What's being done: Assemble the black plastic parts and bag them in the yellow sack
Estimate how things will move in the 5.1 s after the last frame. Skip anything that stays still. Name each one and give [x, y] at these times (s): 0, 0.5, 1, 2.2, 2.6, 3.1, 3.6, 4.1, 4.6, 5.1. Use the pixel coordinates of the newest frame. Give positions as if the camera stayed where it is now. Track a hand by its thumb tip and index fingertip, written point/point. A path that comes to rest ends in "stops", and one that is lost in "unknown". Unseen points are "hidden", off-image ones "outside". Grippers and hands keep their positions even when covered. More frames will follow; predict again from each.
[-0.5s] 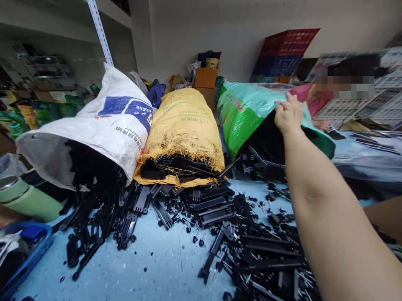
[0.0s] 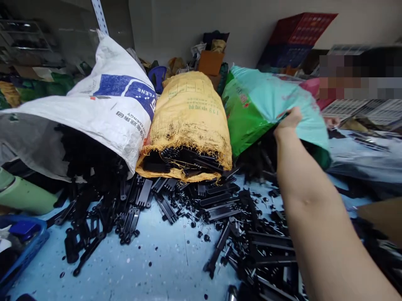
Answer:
green woven sack: [282, 121] [283, 126] [286, 138] stops
ribbed black plastic bar: hidden hidden hidden [190, 227] [234, 191] outside outside outside outside outside
forked black plastic arm: [219, 247] [219, 247] [219, 247] [219, 247] [219, 247] [219, 247] [219, 247] [219, 247] [219, 247] [204, 257]

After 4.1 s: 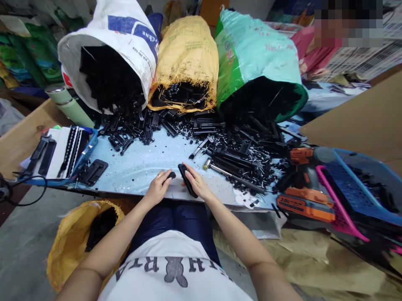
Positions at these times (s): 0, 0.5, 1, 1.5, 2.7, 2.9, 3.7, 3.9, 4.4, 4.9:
ribbed black plastic bar: [188, 181] [182, 182] [177, 185] [170, 182] [166, 184] [167, 183] [172, 179] [172, 179] [171, 178] [167, 178]
short black plastic link: [170, 176] [172, 174] [167, 171] [154, 181] [152, 183] [154, 182] [162, 187] stops
forked black plastic arm: [200, 147] [200, 147] [196, 151] [187, 195] [189, 186] [191, 184] stops
left hand: [170, 179]/[173, 170] [172, 177]/[175, 167] [174, 185]/[185, 181] [173, 185]/[180, 179] [182, 192]/[178, 181] [183, 188]/[180, 177] [156, 169]/[156, 168] [153, 175]/[154, 173] [156, 175]/[159, 173] [160, 181]/[158, 172]
right hand: [183, 173]/[179, 164] [182, 181]/[178, 166] [197, 143]/[203, 138] [192, 198]/[192, 193] [191, 190]/[194, 186] [192, 190]/[193, 185] [196, 150]/[193, 149] [192, 164]/[191, 164] [187, 180]/[184, 179] [177, 183]/[173, 176]

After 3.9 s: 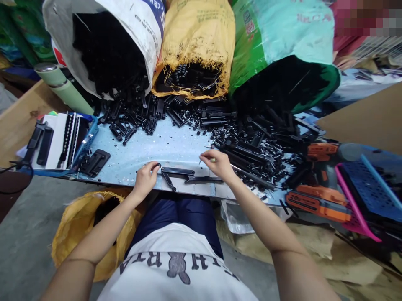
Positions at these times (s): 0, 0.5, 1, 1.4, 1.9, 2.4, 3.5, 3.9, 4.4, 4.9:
ribbed black plastic bar: [178, 171] [178, 171] [174, 171] [180, 172] [199, 204] [182, 149] [176, 139] stops
forked black plastic arm: [204, 180] [204, 180] [204, 180] [204, 180] [210, 223] hidden hidden hidden hidden hidden
ribbed black plastic bar: hidden hidden hidden hidden hidden hidden [183, 178] [193, 168] [189, 170] [184, 171]
short black plastic link: hidden hidden hidden hidden hidden hidden [166, 159] [179, 163] [179, 159] [171, 165]
left hand: [159, 168]/[160, 166] [162, 168]/[165, 165] [166, 174]/[164, 165] [168, 174]/[170, 166] [188, 190]/[186, 198] [194, 155]/[188, 143] [168, 161]/[167, 159] [180, 167]/[183, 157] [179, 162]/[184, 152] [178, 172]/[188, 169]
right hand: [201, 158]/[200, 158] [195, 174]/[191, 173] [184, 177]/[180, 169] [197, 185]/[193, 172] [223, 209]/[212, 207] [202, 128]/[203, 123] [182, 183]/[177, 172] [189, 165]/[182, 152] [183, 167]/[181, 150] [220, 116]/[217, 109]

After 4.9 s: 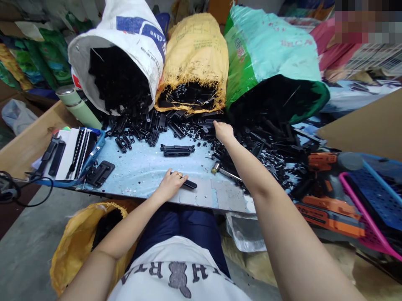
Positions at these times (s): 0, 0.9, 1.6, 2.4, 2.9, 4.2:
ribbed black plastic bar: [185, 182] [177, 186] [186, 184] stops
short black plastic link: [171, 176] [161, 185] [166, 189] [173, 193] [174, 194] [176, 198]
forked black plastic arm: [209, 125] [201, 192] [208, 191] [211, 193] stops
left hand: [179, 183]/[188, 180] [192, 199]/[188, 184] [209, 169]/[213, 166] [168, 177]/[167, 173] [172, 181]/[175, 177] [180, 190]/[184, 181]
right hand: [218, 128]/[214, 122] [200, 195]/[202, 190] [207, 197]/[210, 191] [212, 148]/[211, 146] [198, 146]/[196, 143] [196, 182]/[203, 180]

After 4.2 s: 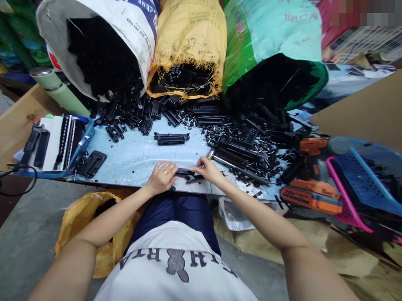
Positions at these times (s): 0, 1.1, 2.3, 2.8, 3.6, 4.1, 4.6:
ribbed black plastic bar: [183, 172] [194, 177] [174, 143] stops
ribbed black plastic bar: hidden hidden [200, 167] [203, 174] [187, 168] [184, 173] [178, 174]
short black plastic link: hidden hidden [144, 144] [163, 162] [175, 160] [171, 164] hidden
left hand: [175, 178]/[178, 169] [192, 190]/[192, 167] [148, 146]/[142, 138] [163, 162]/[166, 156] [176, 163]/[177, 152] [176, 172]/[183, 160] [174, 175]/[182, 170]
right hand: [190, 170]/[197, 168] [195, 160]/[197, 151] [200, 176]/[205, 161] [209, 178]/[209, 166] [184, 167]/[180, 151] [213, 141]/[213, 133] [240, 131]/[246, 129]

